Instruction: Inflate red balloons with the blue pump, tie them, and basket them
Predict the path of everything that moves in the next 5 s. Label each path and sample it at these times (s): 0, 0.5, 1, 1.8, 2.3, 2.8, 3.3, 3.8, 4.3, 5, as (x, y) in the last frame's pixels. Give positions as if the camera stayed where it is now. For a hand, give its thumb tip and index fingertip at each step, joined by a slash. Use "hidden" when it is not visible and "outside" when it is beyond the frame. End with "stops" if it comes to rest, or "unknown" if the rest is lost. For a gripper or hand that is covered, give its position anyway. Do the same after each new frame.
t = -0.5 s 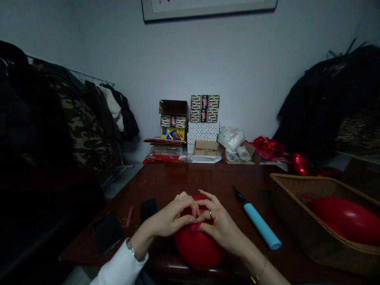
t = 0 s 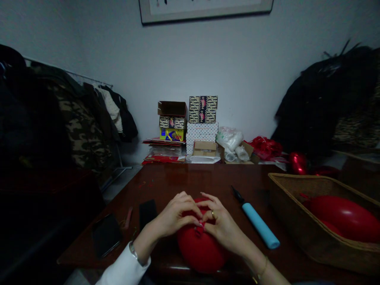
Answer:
red balloon: (202, 238) (198, 247) (195, 248) (199, 233) (196, 234) (195, 234) (201, 240) (204, 249) (201, 231) (196, 237)
left hand: (201, 222)/(201, 221) (201, 228)/(198, 227) (197, 222)/(195, 223) (187, 204)/(191, 193) (194, 211)/(190, 193) (195, 211)/(200, 194) (198, 219)/(213, 214) (192, 211)/(201, 217) (192, 209)/(196, 203) (189, 210)/(190, 207)
right hand: (198, 225)/(199, 231) (197, 232)/(198, 234) (197, 234)/(197, 234) (201, 213)/(200, 213) (198, 213)/(197, 211) (199, 217)/(197, 202) (201, 214)/(197, 213) (207, 214)/(210, 221) (203, 201)/(199, 192) (195, 208)/(195, 212)

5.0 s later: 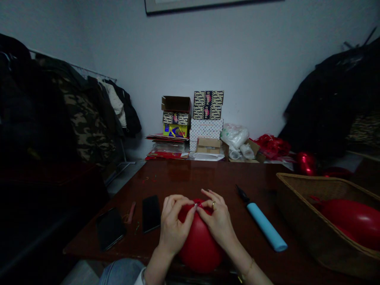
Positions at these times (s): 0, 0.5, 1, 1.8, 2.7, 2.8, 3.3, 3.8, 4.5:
red balloon: (201, 237) (204, 226) (205, 226) (205, 228) (203, 230) (204, 227) (211, 225) (201, 232) (201, 228)
left hand: (194, 209)/(195, 205) (193, 210)/(199, 207) (192, 213)/(197, 211) (192, 213)/(197, 210) (189, 210)/(193, 212) (191, 211)/(195, 212) (194, 216)/(200, 220) (192, 210)/(193, 214) (188, 200)/(182, 206)
right hand: (200, 207)/(199, 210) (200, 210)/(200, 212) (200, 212)/(199, 215) (201, 212)/(200, 213) (203, 214)/(201, 216) (203, 214)/(201, 216) (203, 217)/(201, 220) (202, 215)/(202, 217) (202, 212)/(202, 215)

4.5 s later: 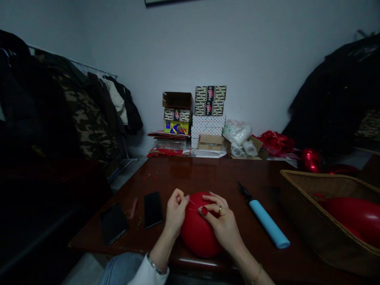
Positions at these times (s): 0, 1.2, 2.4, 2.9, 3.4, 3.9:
left hand: (189, 197)/(183, 203) (202, 209)/(206, 203) (198, 210)/(204, 207) (196, 204)/(199, 202) (195, 202)/(196, 204) (196, 202)/(196, 205)
right hand: (203, 209)/(203, 212) (206, 211)/(203, 220) (206, 208)/(204, 210) (210, 207)/(206, 200) (205, 207)/(204, 208) (204, 209)/(204, 208)

